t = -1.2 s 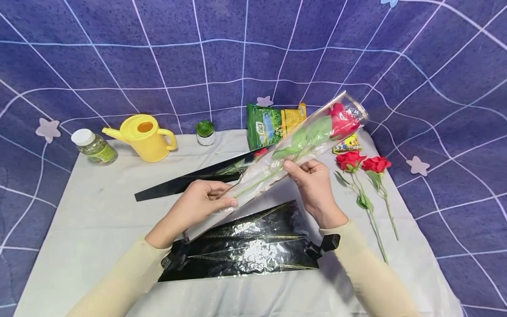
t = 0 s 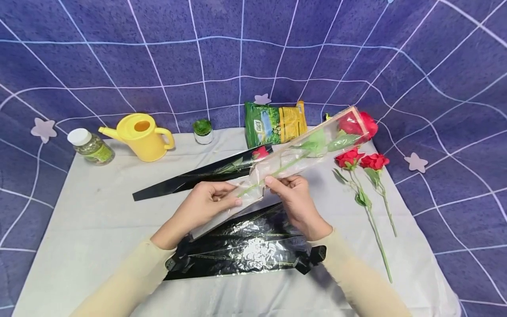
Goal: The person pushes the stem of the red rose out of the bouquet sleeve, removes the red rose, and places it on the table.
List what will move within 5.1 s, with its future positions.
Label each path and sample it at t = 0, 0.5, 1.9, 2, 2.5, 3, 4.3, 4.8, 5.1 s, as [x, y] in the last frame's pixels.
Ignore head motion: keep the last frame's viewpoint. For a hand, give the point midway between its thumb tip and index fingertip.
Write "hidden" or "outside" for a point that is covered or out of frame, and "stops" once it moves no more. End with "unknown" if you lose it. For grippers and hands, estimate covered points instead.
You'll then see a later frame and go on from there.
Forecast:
translucent white bouquet sleeve: [273, 167] [273, 168] [270, 170] [269, 171] [264, 174] [267, 171] [269, 177] [250, 180] [250, 186]
red rose: [311, 151] [315, 147] [313, 147] [314, 148] [314, 153] [327, 147] [324, 154] [296, 160] [300, 169]
left hand: [236, 196] [229, 200] [235, 197] [232, 196] [236, 193] [229, 197] [238, 198] [213, 206] [207, 211]
right hand: [263, 178] [274, 169] [256, 179] [264, 174] [258, 178] [282, 163] [262, 177] [323, 154] [320, 155]

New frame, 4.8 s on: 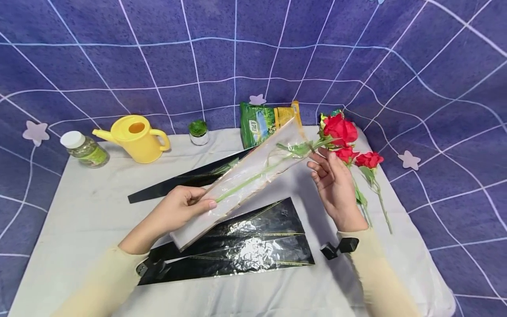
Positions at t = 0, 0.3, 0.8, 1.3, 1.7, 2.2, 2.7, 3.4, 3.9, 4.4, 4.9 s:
translucent white bouquet sleeve: [246, 180] [246, 186] [241, 195] [223, 217] [218, 226] [222, 230] [224, 233] [227, 231] [227, 226] [220, 213] [220, 215]
red rose: [287, 158] [291, 167] [301, 166] [348, 155] [365, 170] [338, 187] [329, 194] stops
left hand: [209, 206] [202, 211] [195, 218] [185, 231] [180, 238] [186, 242] [191, 245] [197, 242] [170, 233] [150, 222] [151, 219]
right hand: [317, 154] [315, 154] [329, 150] [374, 141] [380, 147] [334, 161] [324, 171] [299, 178] [291, 200] [276, 190] [275, 185]

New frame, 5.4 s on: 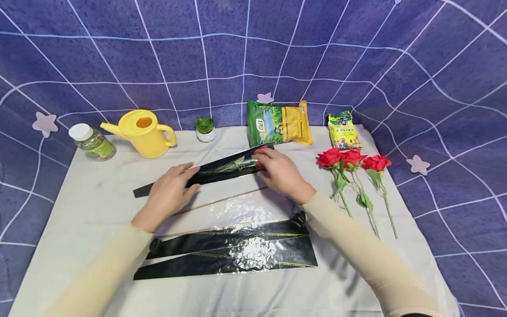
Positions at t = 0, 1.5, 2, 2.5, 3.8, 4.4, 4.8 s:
black bouquet sleeve: [214, 172] [233, 175] [240, 180] [248, 180] [251, 181] [256, 177] [258, 177]
red rose: [231, 166] [259, 171] [271, 170] [279, 164] [293, 159] stops
left hand: [193, 177] [220, 178] [228, 180] [230, 188] [228, 199] stops
right hand: [251, 164] [258, 193] [267, 177] [270, 167] [271, 165] [291, 156] [290, 152]

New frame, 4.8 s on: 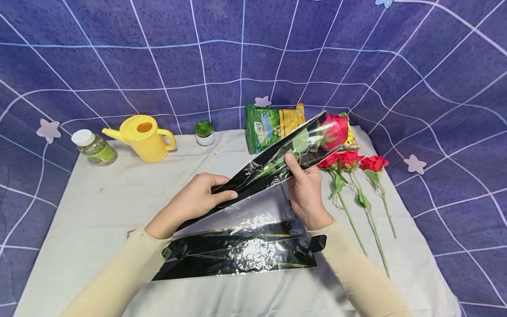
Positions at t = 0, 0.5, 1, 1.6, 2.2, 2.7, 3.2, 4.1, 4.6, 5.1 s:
black bouquet sleeve: [253, 177] [254, 178] [252, 178] [254, 175] [254, 176] [251, 182] [253, 182] [241, 191] [235, 196] [225, 198]
red rose: [289, 156] [291, 158] [292, 155] [292, 152] [293, 155] [299, 161] [296, 164] [285, 175] [296, 177] [341, 173]
left hand: [225, 197] [237, 194] [216, 203] [227, 197] [241, 192] [230, 201] [231, 200] [209, 209] [211, 206] [206, 200]
right hand: [285, 153] [265, 168] [285, 152] [275, 158] [253, 174] [263, 171] [264, 178] [311, 164] [320, 158] [370, 156]

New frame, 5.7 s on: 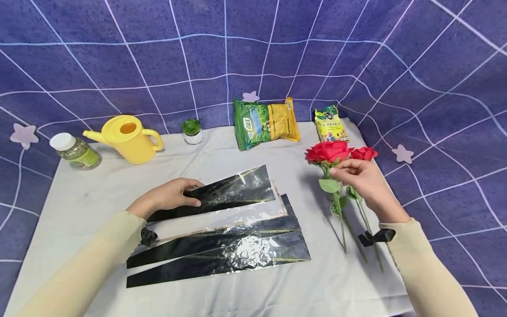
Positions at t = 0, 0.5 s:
red rose: [335, 194] [319, 192]
right hand: [329, 171] [304, 170]

